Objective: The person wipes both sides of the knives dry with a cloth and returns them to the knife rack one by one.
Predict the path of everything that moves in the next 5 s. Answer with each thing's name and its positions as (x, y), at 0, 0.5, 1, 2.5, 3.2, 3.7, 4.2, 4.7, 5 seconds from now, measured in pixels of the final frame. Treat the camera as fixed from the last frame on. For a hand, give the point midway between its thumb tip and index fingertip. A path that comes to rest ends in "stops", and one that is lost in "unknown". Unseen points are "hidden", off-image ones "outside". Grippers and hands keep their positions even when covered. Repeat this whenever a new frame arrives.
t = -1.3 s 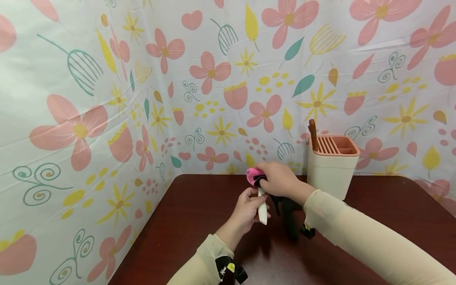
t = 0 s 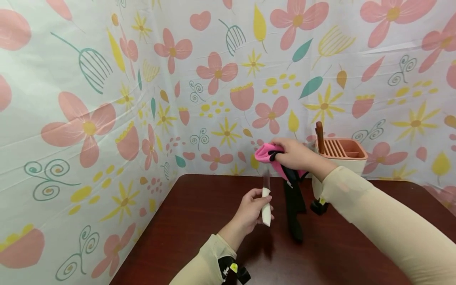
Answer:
pink cloth with black trim: (272, 156) (261, 159) (260, 169) (266, 180) (266, 194) (267, 201) (270, 213) (275, 223) (278, 193)
left hand: (278, 194) (278, 194) (277, 194) (269, 189) (273, 194) stops
right hand: (278, 153) (271, 157) (270, 169) (272, 177) (274, 193) (277, 201) (280, 212) (284, 218) (285, 190)

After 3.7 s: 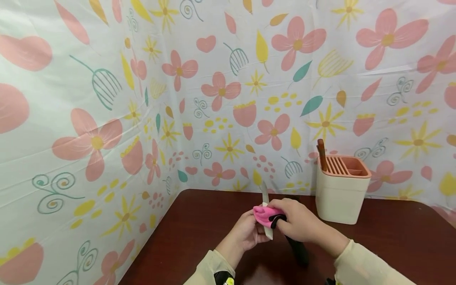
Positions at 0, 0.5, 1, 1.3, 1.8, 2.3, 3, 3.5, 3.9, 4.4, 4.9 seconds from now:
pink cloth with black trim: (269, 217) (272, 230) (277, 240) (280, 209) (270, 211) (272, 214) (271, 229) (271, 235) (273, 243) (282, 207) (274, 213)
right hand: (279, 217) (283, 229) (287, 235) (287, 206) (279, 209) (282, 216) (282, 228) (282, 234) (284, 238) (289, 205) (283, 214)

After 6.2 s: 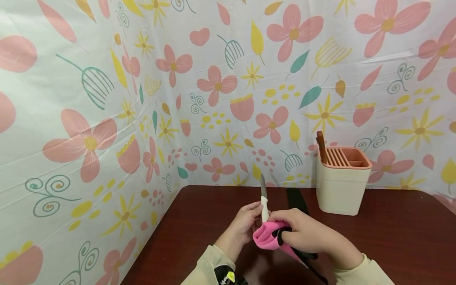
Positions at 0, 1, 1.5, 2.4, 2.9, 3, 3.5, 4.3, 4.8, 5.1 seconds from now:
pink cloth with black trim: (274, 237) (281, 231) (283, 229) (284, 204) (267, 174) (265, 174) (257, 175) (259, 183) (260, 194) (262, 196)
right hand: (283, 232) (288, 227) (290, 224) (295, 200) (276, 172) (274, 172) (269, 175) (269, 184) (272, 194) (272, 196)

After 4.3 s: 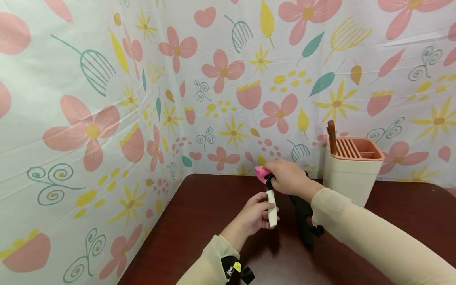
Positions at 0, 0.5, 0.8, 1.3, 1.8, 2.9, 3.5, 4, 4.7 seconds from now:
pink cloth with black trim: (265, 175) (266, 186) (268, 188) (273, 189) (272, 167) (267, 178) (270, 189) (272, 192) (280, 186)
right hand: (276, 175) (279, 186) (279, 188) (280, 188) (284, 167) (282, 179) (285, 191) (287, 194) (286, 182)

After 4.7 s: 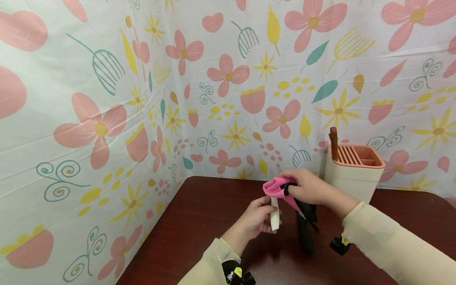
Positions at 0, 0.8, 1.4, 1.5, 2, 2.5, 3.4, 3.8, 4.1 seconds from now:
pink cloth with black trim: (282, 190) (268, 172) (268, 183) (268, 185) (272, 192) (280, 189) (280, 205) (283, 211) (284, 216)
right hand: (289, 186) (279, 173) (283, 186) (283, 188) (285, 194) (289, 187) (291, 205) (295, 211) (296, 217)

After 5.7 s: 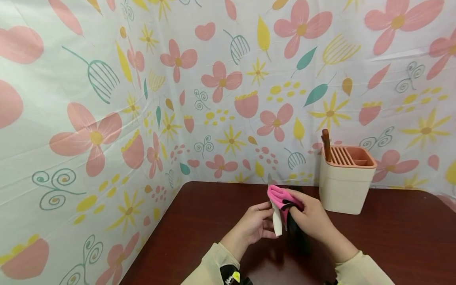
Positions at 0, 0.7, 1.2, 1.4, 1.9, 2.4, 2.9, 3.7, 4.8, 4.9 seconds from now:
small white-handled knife: (275, 206) (269, 200) (267, 199) (268, 199) (268, 200) (272, 201) (273, 202) (268, 196) (264, 195) (264, 195)
pink cloth with black trim: (284, 201) (276, 207) (276, 213) (276, 218) (280, 232) (294, 206) (279, 203) (276, 210) (284, 227) (299, 229)
left hand: (284, 206) (282, 206) (281, 204) (280, 204) (277, 202) (282, 204) (284, 208) (281, 203) (273, 199) (273, 200)
right hand: (293, 198) (287, 208) (287, 215) (287, 219) (291, 227) (304, 199) (290, 201) (287, 210) (295, 220) (311, 222)

